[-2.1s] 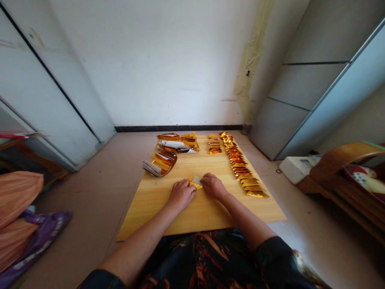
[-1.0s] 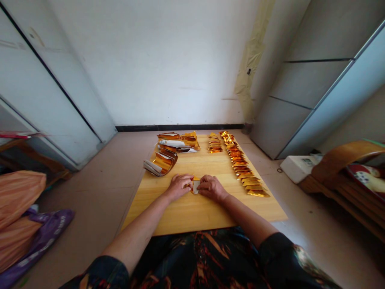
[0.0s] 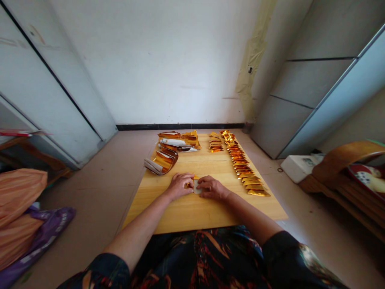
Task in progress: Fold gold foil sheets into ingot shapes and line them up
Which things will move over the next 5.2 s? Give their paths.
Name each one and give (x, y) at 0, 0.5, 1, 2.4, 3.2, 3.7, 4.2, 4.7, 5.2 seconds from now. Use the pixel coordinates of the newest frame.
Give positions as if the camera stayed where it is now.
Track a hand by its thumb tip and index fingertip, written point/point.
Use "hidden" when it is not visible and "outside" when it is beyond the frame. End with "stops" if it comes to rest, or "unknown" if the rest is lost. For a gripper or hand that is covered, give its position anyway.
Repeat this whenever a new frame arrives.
right hand: (200, 195)/(196, 190) (197, 189)/(196, 191) (199, 189)/(196, 180) (196, 189)/(192, 187) (196, 190)/(195, 190) (198, 189)/(195, 190) (196, 186)/(198, 186) (197, 190)/(195, 189) (199, 189)/(197, 189)

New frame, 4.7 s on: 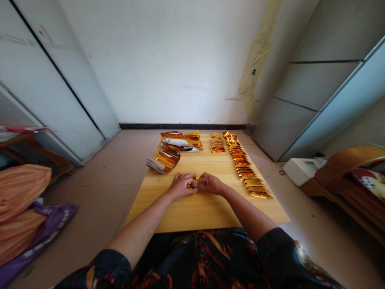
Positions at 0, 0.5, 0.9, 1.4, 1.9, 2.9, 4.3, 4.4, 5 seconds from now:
left hand: (195, 191)/(193, 189) (194, 191)/(193, 189) (194, 191)/(193, 189) (193, 189)/(194, 188) (193, 189)/(195, 187) (195, 190)/(195, 187) (187, 188)/(198, 185) (187, 185)/(195, 181) (188, 184)/(190, 184)

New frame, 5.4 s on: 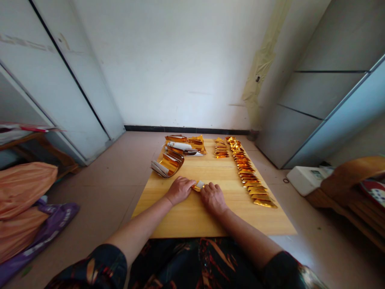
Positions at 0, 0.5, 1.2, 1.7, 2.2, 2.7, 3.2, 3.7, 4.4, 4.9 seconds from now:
left hand: (191, 187)/(196, 185) (196, 183)/(198, 178) (199, 181)/(199, 179) (199, 181)/(200, 180) (199, 181)/(200, 181) (198, 183)/(198, 183) (199, 183)/(203, 184) (196, 184)/(198, 183) (193, 185)/(197, 183) (191, 185)/(196, 184)
right hand: (203, 193)/(203, 194) (209, 187)/(209, 189) (210, 185)/(211, 185) (211, 185)/(212, 184) (211, 184)/(213, 184) (211, 181)/(210, 182) (209, 184)/(205, 186) (208, 182)/(206, 183) (195, 182)/(206, 179) (202, 186)/(206, 180)

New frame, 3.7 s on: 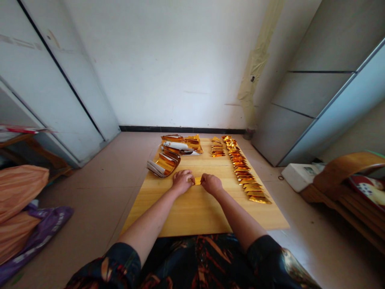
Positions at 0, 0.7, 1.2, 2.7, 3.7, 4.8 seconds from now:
right hand: (204, 181)/(202, 182) (191, 182)/(202, 178) (199, 185)/(202, 179) (201, 180)/(198, 179) (204, 185)/(201, 184) (203, 181)/(203, 182)

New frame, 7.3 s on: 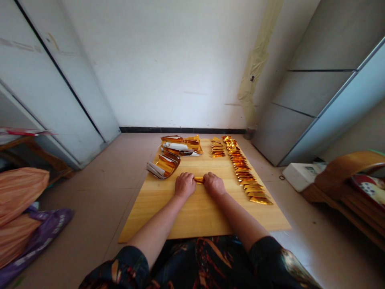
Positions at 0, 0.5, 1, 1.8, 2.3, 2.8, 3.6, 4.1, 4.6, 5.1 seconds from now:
left hand: (192, 179)/(193, 180) (191, 180)/(195, 175) (198, 177)/(197, 169) (202, 181)/(205, 182) (199, 179)/(204, 175) (196, 179)/(202, 174) (194, 181)/(201, 174) (193, 180)/(199, 174) (194, 180)/(199, 174) (196, 181)/(199, 181)

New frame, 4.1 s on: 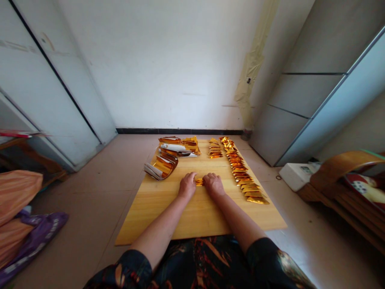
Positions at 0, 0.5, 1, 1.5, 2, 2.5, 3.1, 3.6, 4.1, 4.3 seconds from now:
left hand: (191, 181)/(197, 175) (191, 181)/(196, 174) (194, 181)/(197, 181) (196, 180)/(195, 182) (197, 180)/(194, 180) (196, 180)/(194, 180) (195, 184)/(196, 180) (196, 181)/(197, 182) (199, 179)/(199, 179) (198, 178)/(199, 178)

